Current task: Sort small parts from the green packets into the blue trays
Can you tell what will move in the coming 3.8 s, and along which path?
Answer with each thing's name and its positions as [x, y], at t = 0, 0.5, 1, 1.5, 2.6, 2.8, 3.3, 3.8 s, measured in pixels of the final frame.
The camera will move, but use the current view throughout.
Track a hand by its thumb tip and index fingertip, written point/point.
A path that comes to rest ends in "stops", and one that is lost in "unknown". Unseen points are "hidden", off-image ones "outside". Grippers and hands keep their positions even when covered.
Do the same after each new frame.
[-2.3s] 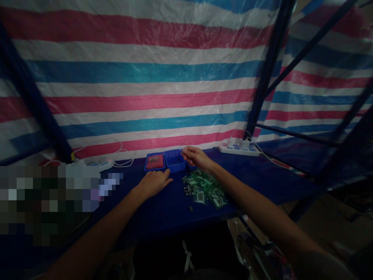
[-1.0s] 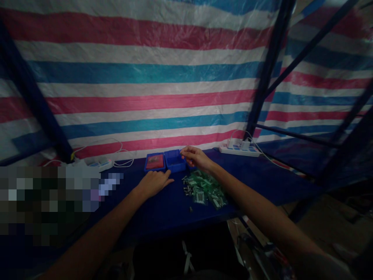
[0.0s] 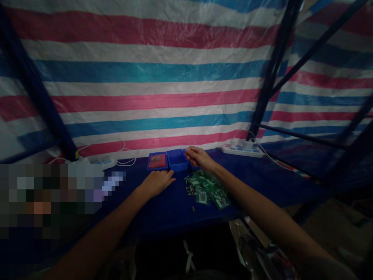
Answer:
right hand: [186, 150]/[188, 156] [184, 158]/[186, 149] [182, 158]/[186, 154] [186, 152]/[183, 151] [185, 153]/[186, 150] [184, 155]/[186, 151] [185, 152]/[185, 149] [186, 152]/[185, 148]

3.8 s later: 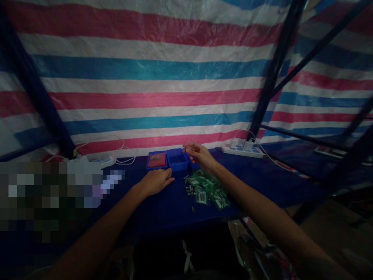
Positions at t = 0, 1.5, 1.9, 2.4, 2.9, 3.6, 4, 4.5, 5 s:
small dark metal screw: [186, 147] hidden hidden hidden hidden [179, 175] [183, 163] [186, 151] [187, 151]
right hand: [186, 151]/[185, 148] [186, 160]/[185, 162] [186, 162]/[186, 162] [185, 160]/[185, 161] [184, 159]/[186, 160] [181, 180]/[179, 180] [182, 164]/[183, 162] [186, 149]/[187, 152] [185, 148]/[190, 158]

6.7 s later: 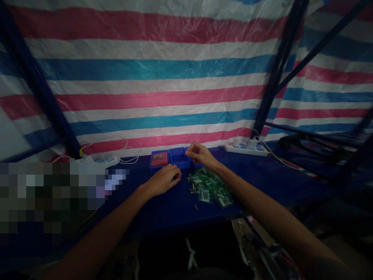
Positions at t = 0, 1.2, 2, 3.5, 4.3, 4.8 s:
left hand: [180, 179]/[180, 179] [184, 179]/[185, 179] [189, 183]/[191, 179] [188, 180]/[190, 179] [185, 178]/[190, 180] [189, 180]/[194, 177]

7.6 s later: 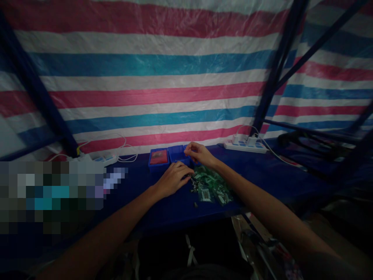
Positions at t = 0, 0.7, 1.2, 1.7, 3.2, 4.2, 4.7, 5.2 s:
left hand: [191, 177]/[195, 175] [193, 181]/[197, 179] [192, 178]/[194, 176] [193, 178]/[195, 177] [193, 181]/[195, 178] [195, 184]/[195, 184] [187, 177]/[185, 177] [182, 176]/[181, 176]

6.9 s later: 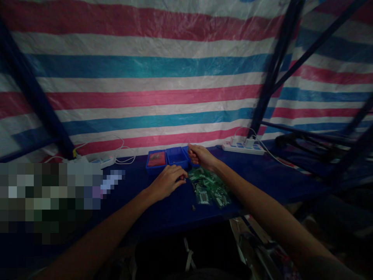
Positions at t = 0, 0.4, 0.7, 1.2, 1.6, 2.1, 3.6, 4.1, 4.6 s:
left hand: [188, 182]/[186, 180] [186, 177]/[182, 176] [182, 172]/[182, 171] [176, 168]/[177, 170] [176, 173]/[176, 174] [178, 174]/[178, 175] [180, 182]/[179, 183] [181, 180]/[180, 181] [180, 178]/[180, 177]
right hand: [187, 145]/[192, 154] [186, 146]/[190, 155] [185, 146]/[190, 155] [185, 146]/[190, 156] [185, 146]/[189, 156] [185, 146]/[190, 156] [185, 147]/[189, 156] [187, 147]/[188, 150] [184, 155]/[185, 139]

